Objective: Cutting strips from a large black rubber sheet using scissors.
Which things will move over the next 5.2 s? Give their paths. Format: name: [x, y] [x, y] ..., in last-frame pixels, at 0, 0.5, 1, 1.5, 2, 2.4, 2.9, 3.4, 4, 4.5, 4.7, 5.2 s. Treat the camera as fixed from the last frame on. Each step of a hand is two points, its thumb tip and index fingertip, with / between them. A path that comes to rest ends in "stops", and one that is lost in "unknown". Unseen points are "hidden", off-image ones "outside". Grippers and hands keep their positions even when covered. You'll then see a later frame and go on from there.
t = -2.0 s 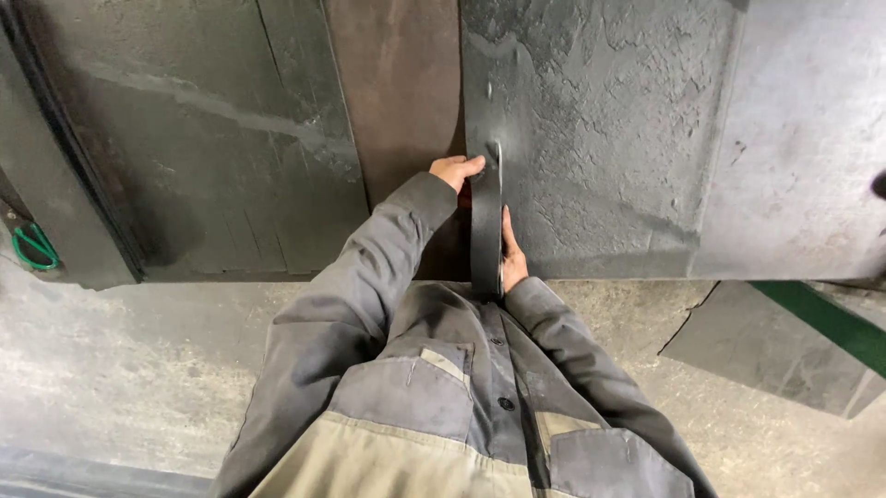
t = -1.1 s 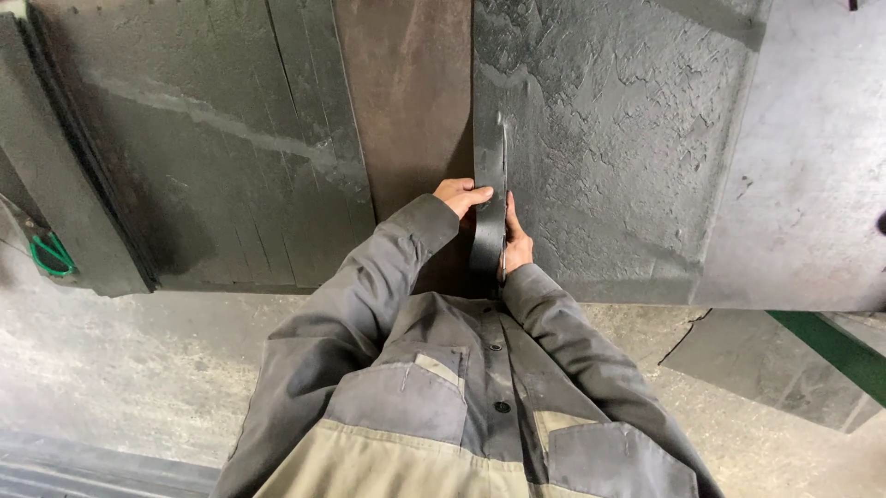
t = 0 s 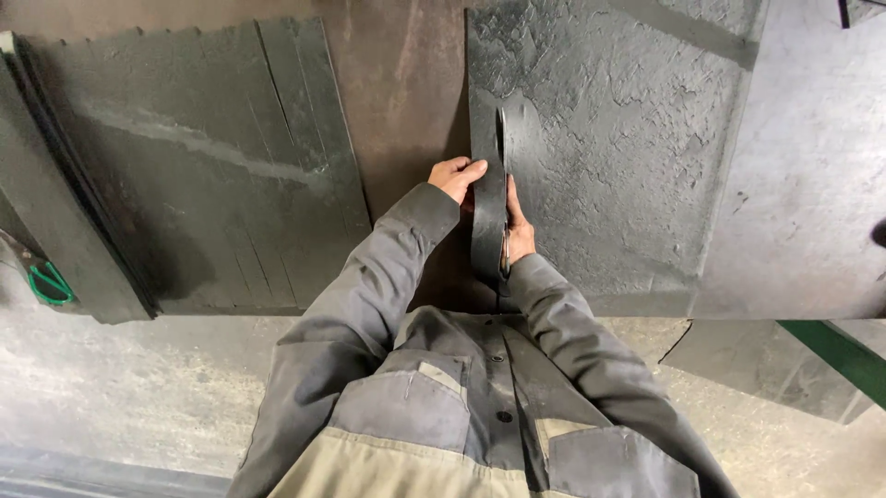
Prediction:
large metal scissors: [505, 191] [509, 195] [518, 154] [517, 154] [529, 141] [534, 114] [532, 117] [534, 110] [535, 138] [499, 235] [478, 228] [442, 175]
narrow black rubber strip: [486, 169] [499, 157] [506, 133] [515, 119] [511, 119] [508, 106] [502, 113] [498, 110] [445, 230] [419, 258] [403, 288] [315, 289]
left hand: [483, 161]/[489, 168] [492, 105]/[497, 119] [498, 115]/[502, 122] [504, 102]/[505, 109] [504, 72]/[505, 82] [511, 74]/[515, 81] [512, 79]/[513, 88] [511, 81]/[516, 89] [460, 247]/[457, 221] [438, 266]/[442, 255] [450, 301]/[439, 276] [428, 289]/[391, 258]
right hand: [486, 214]/[512, 175] [498, 216]/[520, 180] [510, 172]/[526, 129] [509, 177]/[525, 132] [515, 160]/[539, 121] [519, 137]/[539, 95] [522, 144]/[543, 96] [525, 136]/[538, 88] [519, 160]/[535, 131] [480, 249]/[505, 224] [464, 247]/[484, 217] [425, 197]/[451, 165]

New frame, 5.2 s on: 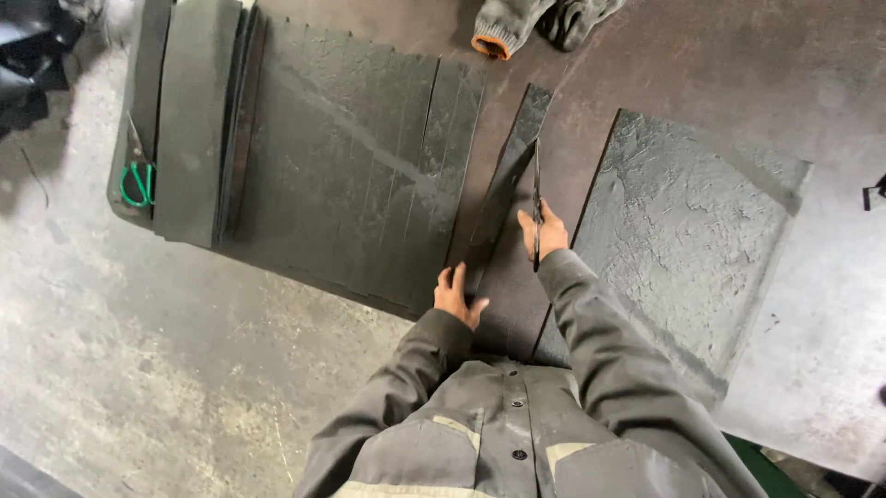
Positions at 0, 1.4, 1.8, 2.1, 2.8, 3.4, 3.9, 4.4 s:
large metal scissors: [537, 202] [499, 262] [502, 279] [500, 315] [583, 360] [520, 399] [517, 398] [521, 359]
narrow black rubber strip: [493, 205] [485, 204] [486, 211] [419, 203] stops
large textured black rubber sheet: [674, 252] [674, 252] [674, 252] [674, 252] [674, 252] [586, 236] [596, 259] [597, 261]
left hand: [484, 302]/[461, 264] [459, 340]/[463, 302] [452, 331]/[467, 303] [455, 325]/[468, 296] [494, 309]/[485, 293] [501, 304]/[492, 311] [504, 302]/[499, 304] [508, 301]/[502, 301]
right hand: [520, 213]/[544, 198] [484, 275]/[503, 256] [487, 295]/[507, 279] [485, 329]/[505, 310] [564, 367]/[576, 350] [515, 412]/[522, 390] [511, 416]/[519, 396] [509, 373]/[518, 354]

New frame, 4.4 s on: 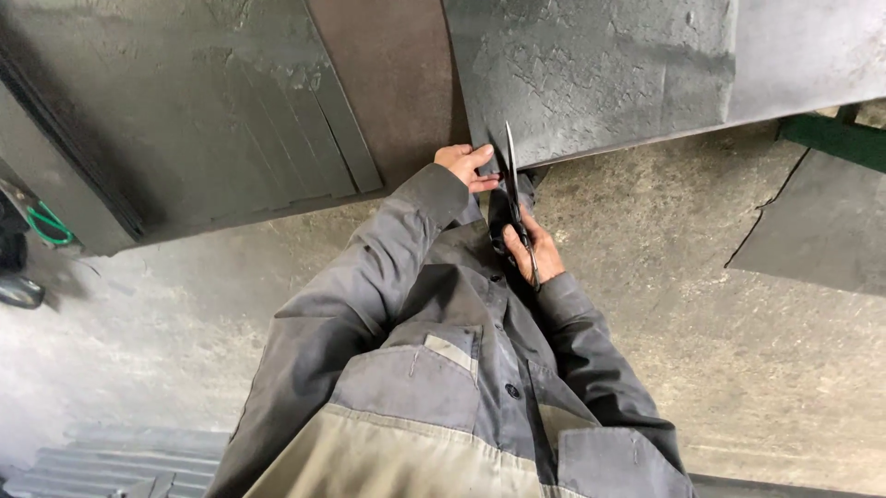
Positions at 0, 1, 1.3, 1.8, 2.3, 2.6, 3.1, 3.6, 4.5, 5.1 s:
large metal scissors: [518, 210] [514, 206] [512, 205] [510, 206] [508, 205] [511, 207] [513, 200] [510, 173] [515, 138] [523, 154]
large textured black rubber sheet: [588, 39] [578, 21] [577, 19] [578, 21] [578, 22] [582, 22] [582, 9] [589, 5] outside outside
narrow black rubber strip: hidden hidden hidden hidden hidden hidden hidden [472, 58] [478, 48] [490, 48]
left hand: [489, 147]/[487, 150] [487, 150]/[491, 152] [487, 152]/[493, 153] [486, 152]/[491, 154] [488, 153]/[492, 155] [489, 153]/[493, 155] [486, 129]/[489, 133] [487, 136]/[493, 141] [488, 118]/[495, 126] [501, 121]/[506, 131]
right hand: [506, 232]/[516, 205] [502, 223]/[514, 196] [501, 224]/[513, 196] [499, 224]/[511, 195] [499, 222]/[506, 197] [498, 222]/[505, 203] [499, 216]/[520, 178] [499, 193]/[517, 152] [500, 168]/[518, 123] [517, 184]/[532, 130]

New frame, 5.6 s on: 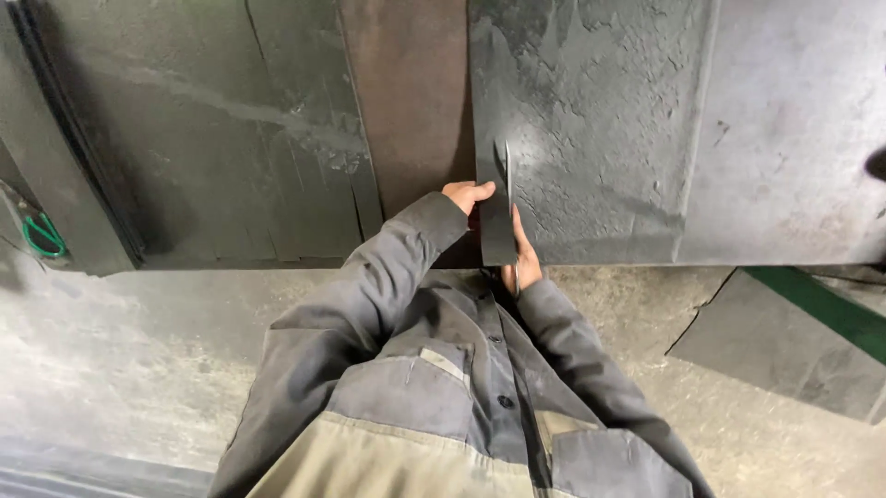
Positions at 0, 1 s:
left hand: [491, 185]/[498, 193] [493, 154]/[498, 165]

